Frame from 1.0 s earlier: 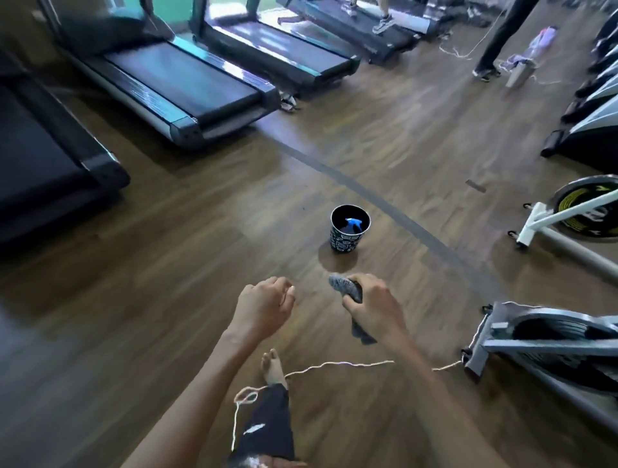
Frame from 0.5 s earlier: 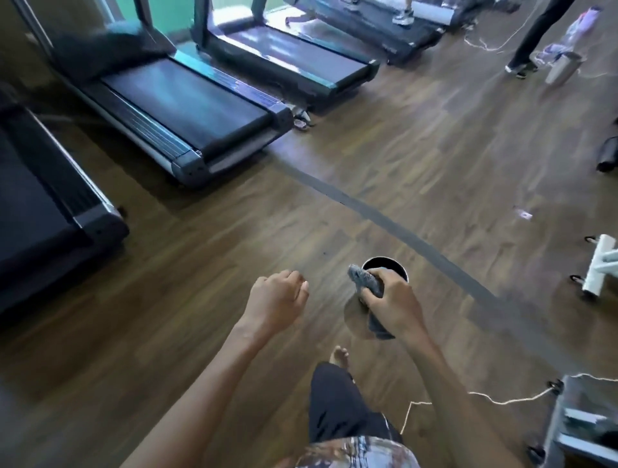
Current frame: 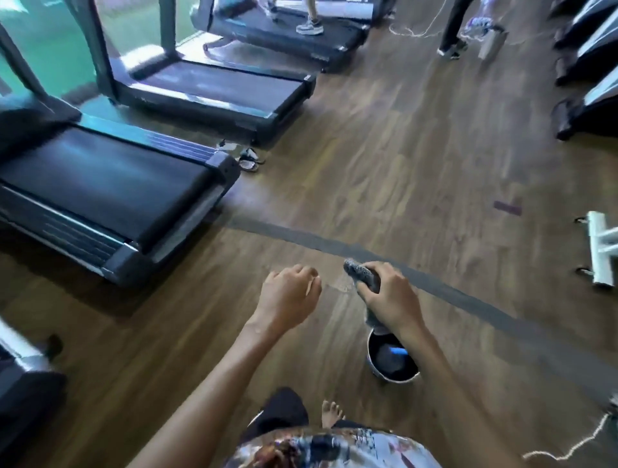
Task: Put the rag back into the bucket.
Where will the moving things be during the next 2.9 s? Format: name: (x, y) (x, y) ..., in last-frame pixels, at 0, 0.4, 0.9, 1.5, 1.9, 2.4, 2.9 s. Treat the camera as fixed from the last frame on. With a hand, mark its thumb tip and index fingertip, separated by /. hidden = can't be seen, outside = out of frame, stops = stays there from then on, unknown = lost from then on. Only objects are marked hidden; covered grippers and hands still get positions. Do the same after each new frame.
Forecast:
gray rag: (370, 292) (396, 250) (372, 257) (427, 248) (404, 283) (362, 318) (368, 337)
left hand: (316, 276)/(313, 279) (372, 204)/(370, 209) (373, 247)/(381, 254) (444, 236)/(441, 234) (397, 275)/(424, 280) (364, 312)/(378, 318) (362, 327)/(376, 334)
right hand: (358, 284)/(359, 270) (390, 236)/(402, 230) (382, 252)/(394, 249) (436, 262)/(442, 253) (406, 291)/(411, 290) (361, 324)/(368, 327) (364, 347)/(372, 351)

